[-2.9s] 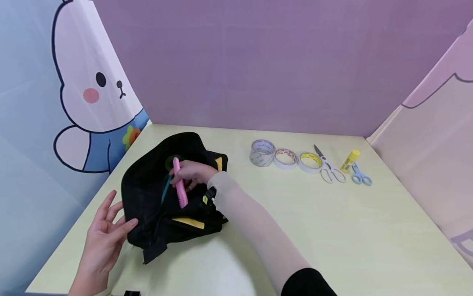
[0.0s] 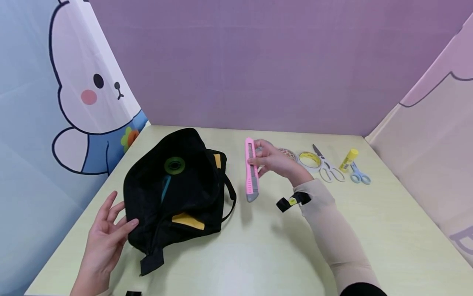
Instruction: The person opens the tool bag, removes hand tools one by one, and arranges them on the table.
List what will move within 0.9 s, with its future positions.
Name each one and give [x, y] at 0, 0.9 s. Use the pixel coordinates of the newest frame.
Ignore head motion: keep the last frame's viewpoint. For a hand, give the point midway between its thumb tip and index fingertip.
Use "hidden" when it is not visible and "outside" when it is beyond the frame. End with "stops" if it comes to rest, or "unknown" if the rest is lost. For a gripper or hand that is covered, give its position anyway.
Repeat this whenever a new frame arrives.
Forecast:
pink utility knife: [251, 169] [305, 189]
right hand: [248, 156] [299, 175]

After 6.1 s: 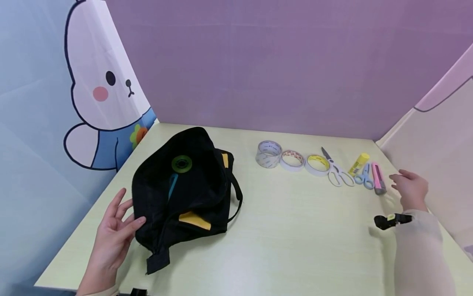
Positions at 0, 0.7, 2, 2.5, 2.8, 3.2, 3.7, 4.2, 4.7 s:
right hand: [392, 172] [346, 139] [219, 125] [186, 128] [172, 140] [172, 159] [174, 172] [173, 175] [174, 178]

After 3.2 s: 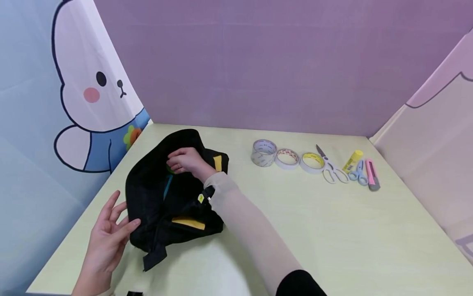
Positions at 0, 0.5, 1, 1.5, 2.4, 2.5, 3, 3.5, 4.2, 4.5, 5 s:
teal utility knife: [167, 188] [167, 188] [167, 188] [167, 192] [165, 191] [165, 191] [168, 187] [169, 182] [173, 171] [180, 169] [199, 170]
right hand: [166, 160] [167, 174] [167, 177] [167, 180] [166, 174] [166, 173] [167, 163] [166, 156] [174, 144] [182, 140] [201, 141]

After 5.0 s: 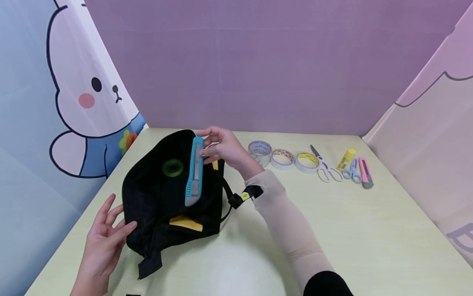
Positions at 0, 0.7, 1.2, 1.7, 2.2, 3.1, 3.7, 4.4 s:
teal utility knife: [194, 171] [218, 179] [236, 186] [245, 195] [256, 194] [256, 198] [255, 198] [250, 194]
right hand: [197, 143] [220, 152] [238, 162] [249, 172] [261, 174] [260, 182] [260, 182] [252, 166]

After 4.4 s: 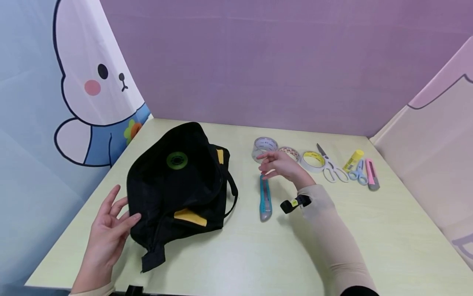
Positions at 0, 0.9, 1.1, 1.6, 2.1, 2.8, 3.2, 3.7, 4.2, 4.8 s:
right hand: [258, 163] [218, 147] [206, 145] [180, 146] [170, 147] [178, 156] [181, 157] [181, 158] [177, 163] [176, 162]

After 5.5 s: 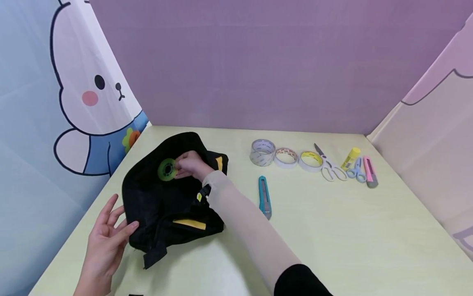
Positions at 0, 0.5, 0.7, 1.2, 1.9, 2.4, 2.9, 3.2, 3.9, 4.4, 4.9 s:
green tape roll: [168, 169] [165, 174] [165, 174] [169, 172] [186, 173] [208, 174] [237, 176] [249, 180] [275, 187] [281, 191] [283, 193]
right hand: [172, 166] [169, 167] [168, 168] [174, 165] [194, 166] [216, 169] [244, 172] [258, 176] [281, 184] [289, 188] [290, 190]

